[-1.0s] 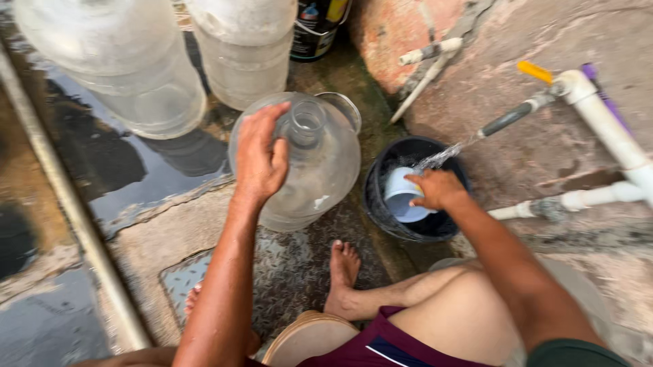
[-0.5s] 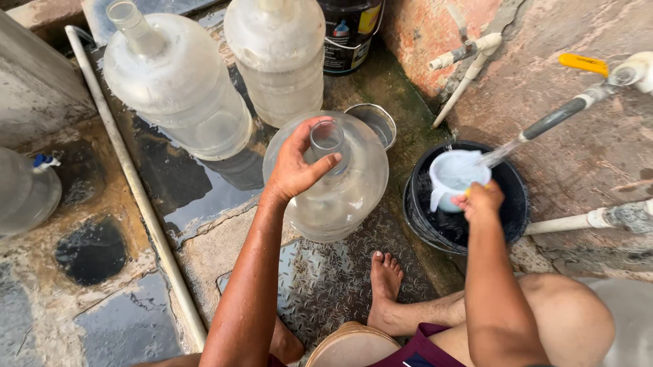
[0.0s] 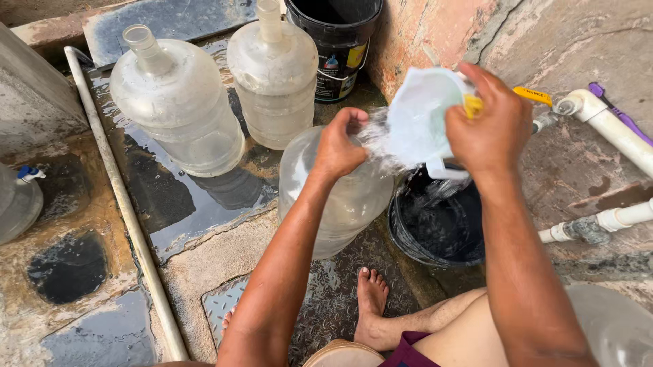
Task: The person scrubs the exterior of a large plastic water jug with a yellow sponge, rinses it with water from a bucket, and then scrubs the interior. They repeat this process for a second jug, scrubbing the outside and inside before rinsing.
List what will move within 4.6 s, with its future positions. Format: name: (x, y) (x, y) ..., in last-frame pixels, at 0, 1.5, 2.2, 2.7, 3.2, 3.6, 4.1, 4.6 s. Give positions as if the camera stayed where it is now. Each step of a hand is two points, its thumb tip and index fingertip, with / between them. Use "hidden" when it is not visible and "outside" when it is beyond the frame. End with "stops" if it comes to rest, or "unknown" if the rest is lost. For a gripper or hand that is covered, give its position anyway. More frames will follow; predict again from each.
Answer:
clear plastic water jug with blue tap: (337, 194) (278, 199) (276, 187) (243, 195) (326, 105) (328, 41) (337, 65) (302, 64)
white plastic mug: (428, 120) (435, 231) (445, 214) stops
yellow sponge: (472, 105) (382, 215) (395, 186) (371, 262) stops
left hand: (376, 145)/(364, 117) (270, 168)/(256, 156) (278, 161)/(259, 151) (223, 132)/(197, 113) (235, 226)/(227, 203) (305, 180)/(305, 169) (283, 169)/(297, 153) (280, 162)/(298, 149)
right hand: (463, 107)/(466, 66) (384, 200)/(385, 200) (400, 176)/(401, 172) (320, 197)/(303, 195) (424, 28)/(438, 24) (455, 86)/(442, 74) (296, 145)/(284, 145) (286, 156)/(275, 159)

